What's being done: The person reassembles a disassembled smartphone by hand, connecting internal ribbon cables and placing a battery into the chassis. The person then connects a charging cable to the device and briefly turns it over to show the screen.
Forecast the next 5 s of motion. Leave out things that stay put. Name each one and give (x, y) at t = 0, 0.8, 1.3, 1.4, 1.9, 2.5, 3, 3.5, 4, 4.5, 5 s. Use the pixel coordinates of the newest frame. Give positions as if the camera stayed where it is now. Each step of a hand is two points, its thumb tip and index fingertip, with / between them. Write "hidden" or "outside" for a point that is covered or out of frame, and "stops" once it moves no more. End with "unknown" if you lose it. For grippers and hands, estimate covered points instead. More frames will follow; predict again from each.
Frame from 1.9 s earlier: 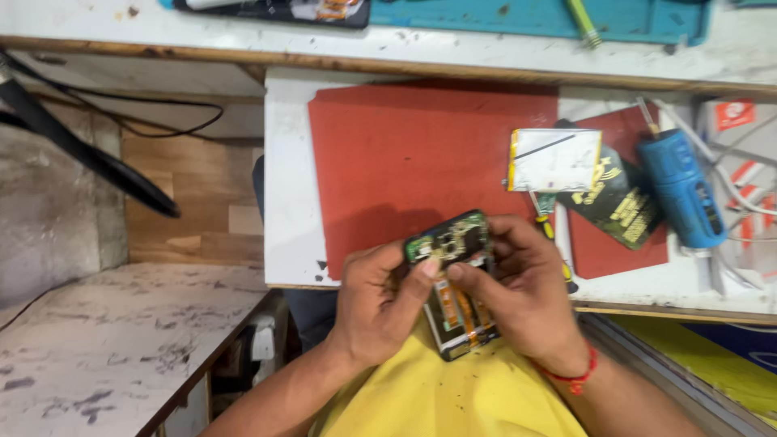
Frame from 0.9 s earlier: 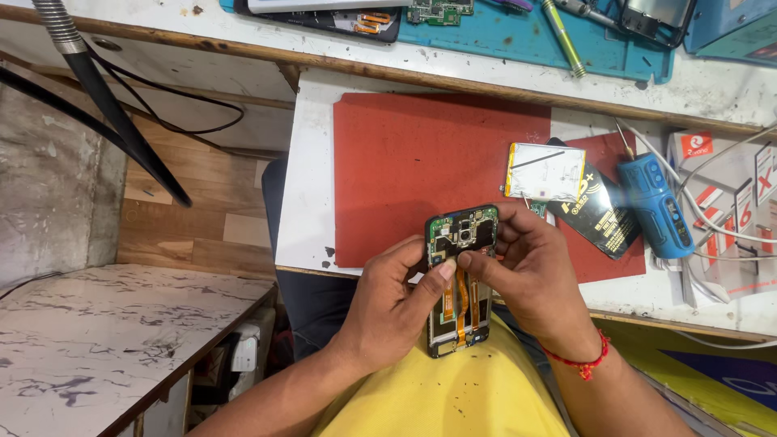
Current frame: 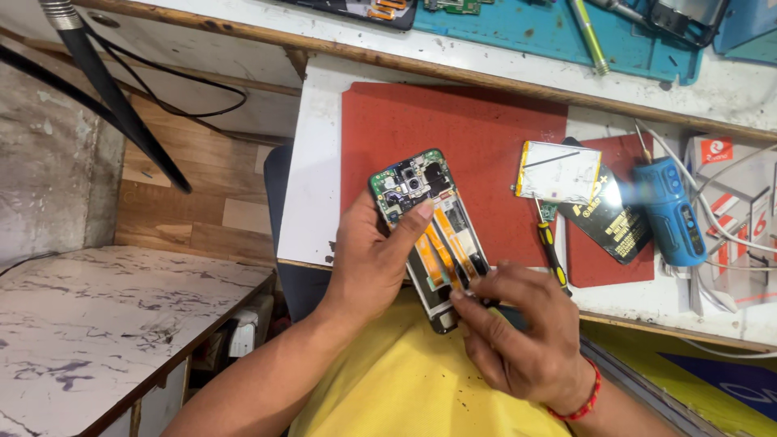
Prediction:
opened smartphone with orange ribbon cables: (433, 240) (421, 167) (413, 154) (414, 153) (410, 154) (415, 155) (412, 155) (405, 149) stops
left hand: (425, 203)/(427, 194) (418, 140)/(400, 117) (400, 144)/(352, 106) (401, 145)/(352, 110) (399, 146)/(352, 106) (388, 148)/(392, 145) (387, 175)/(375, 154) (384, 167)/(373, 149) (380, 166)/(371, 148) (379, 171)/(393, 131) (388, 163)/(372, 120)
right hand: (471, 322)/(459, 291) (471, 235)/(452, 210) (473, 227)/(446, 199) (472, 221)/(446, 197) (462, 210)/(433, 188) (453, 221)/(430, 193) (447, 216)/(426, 188) (427, 205)/(419, 178) (419, 200)/(408, 170) (433, 198)/(425, 179) (468, 178)/(454, 166)

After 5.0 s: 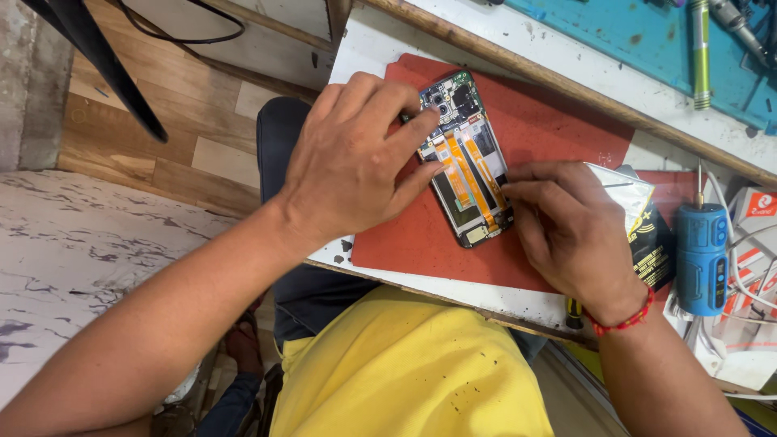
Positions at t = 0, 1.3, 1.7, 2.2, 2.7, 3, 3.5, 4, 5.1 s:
opened smartphone with orange ribbon cables: (461, 159) (462, 183) (448, 241) (480, 286) (487, 279) (493, 280) (494, 277) (499, 281) (502, 288)
left hand: (437, 172)/(432, 119) (433, 189)/(418, 100) (444, 179)/(461, 163) (471, 239)/(478, 239) (473, 254)/(480, 260) (478, 266)/(490, 262) (478, 269)/(493, 254) (486, 277)/(495, 264) (495, 298)/(484, 285)
right hand: (522, 205)/(512, 189) (465, 271)/(532, 163) (511, 263)/(530, 197) (509, 274)/(532, 250) (495, 300)/(509, 295) (508, 278)/(512, 261) (501, 287)/(509, 285) (497, 293)/(504, 289) (504, 298)/(510, 292)

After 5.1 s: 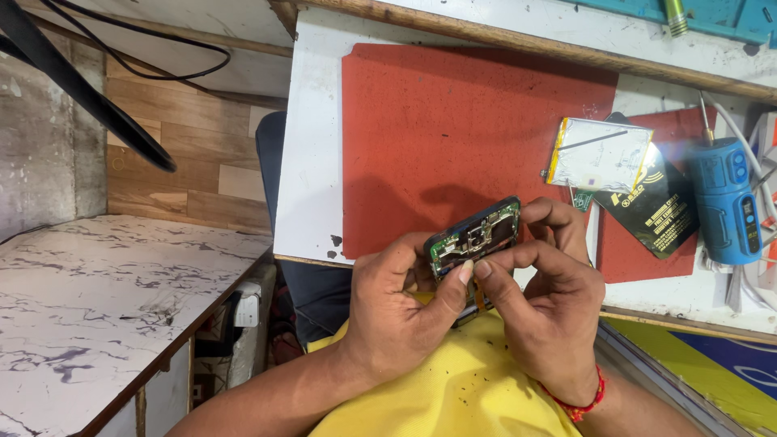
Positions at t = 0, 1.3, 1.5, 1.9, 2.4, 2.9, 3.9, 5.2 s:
opened smartphone with orange ribbon cables: (475, 261) (482, 273) (482, 275) (483, 274) (481, 273) (485, 273) (505, 281) (588, 268)
left hand: (465, 272)/(456, 260) (466, 281)/(468, 265) (466, 282)/(470, 269) (465, 281)/(468, 266) (465, 267)/(469, 258) (480, 285)/(474, 245) (487, 273)/(492, 250) (580, 266)/(575, 235)
right hand: (480, 270)/(486, 264) (490, 268)/(522, 224) (493, 270)/(522, 227) (492, 271)/(521, 228) (484, 267)/(489, 257) (488, 266)/(496, 255) (511, 261)/(524, 257) (594, 252)/(684, 161)

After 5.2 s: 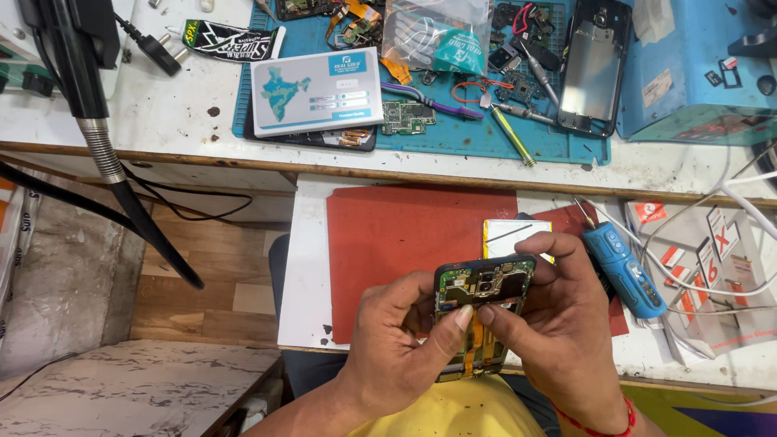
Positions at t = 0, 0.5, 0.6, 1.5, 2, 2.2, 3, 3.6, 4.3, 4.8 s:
opened smartphone with orange ribbon cables: (480, 319) (475, 318) (474, 317) (481, 306) (484, 307) (481, 306) (412, 247) (426, 287) stops
left hand: (465, 315)/(468, 298) (462, 312)/(465, 299) (459, 308)/(464, 296) (464, 294)/(471, 288) (470, 300)/(477, 296) (467, 301)/(472, 304) (370, 263)/(363, 241) (419, 383)/(404, 345) (396, 259)/(412, 246) (400, 255)/(416, 240)
right hand: (487, 309)/(522, 247) (486, 313)/(521, 252) (488, 309)/(518, 253) (492, 287)/(531, 235) (492, 290)/(527, 240) (487, 291)/(529, 237) (493, 277)/(502, 225) (426, 228)/(426, 210) (449, 335)/(433, 309) (443, 312)/(425, 278)

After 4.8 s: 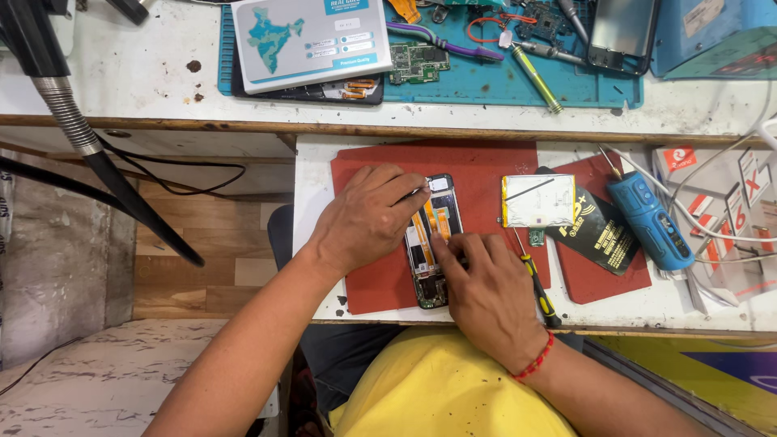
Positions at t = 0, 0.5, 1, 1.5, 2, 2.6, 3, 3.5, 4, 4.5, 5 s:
left hand: (408, 213)/(425, 196) (411, 213)/(423, 197) (419, 198)/(423, 186) (420, 192)/(422, 185) (421, 198)/(421, 188) (419, 206)/(423, 189) (435, 303)/(424, 283) (409, 276)/(402, 255) (444, 302)/(415, 263) (484, 306)/(437, 250) (484, 261)/(471, 230)
right hand: (456, 269)/(437, 235) (451, 252)/(434, 209) (448, 251)/(430, 212) (446, 247)/(429, 208) (444, 251)/(425, 210) (496, 238)/(490, 217) (585, 213)/(589, 202) (563, 181)/(558, 175) (560, 180)/(565, 177) (556, 227)/(552, 161) (558, 197)/(553, 177)

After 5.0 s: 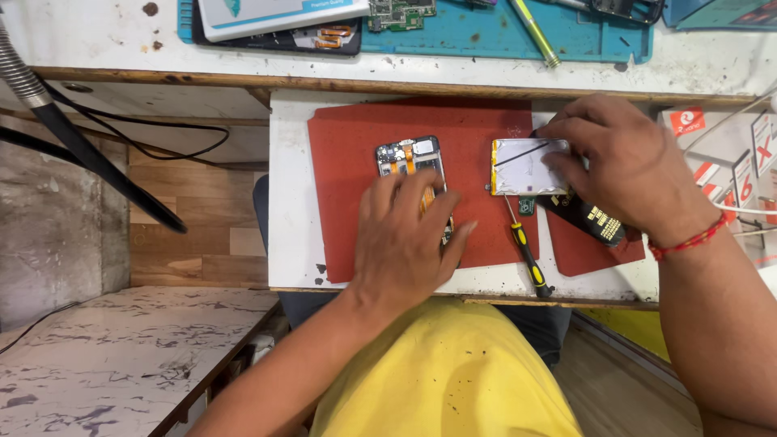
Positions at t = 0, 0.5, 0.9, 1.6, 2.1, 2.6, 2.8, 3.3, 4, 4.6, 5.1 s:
thin black strip: (522, 154) hidden hidden (494, 194) (424, 198) (435, 221) (432, 218) (399, 161) (404, 159) stops
left hand: (467, 229)/(454, 196) (405, 188)/(409, 166) (428, 200)/(425, 183) (481, 235)/(478, 228) (401, 231)/(404, 232) (397, 241)/(398, 247) (391, 235)/(393, 242) (375, 186)/(366, 159) (383, 177)/(374, 161) (394, 173)/(385, 164) (388, 173)/(379, 169)
right hand: (551, 161)/(546, 139) (526, 170)/(494, 157) (517, 172)/(491, 158) (500, 236)/(527, 259) (476, 206)/(473, 179) (462, 218)/(455, 196) (460, 211)/(456, 200) (432, 171)/(433, 161) stops

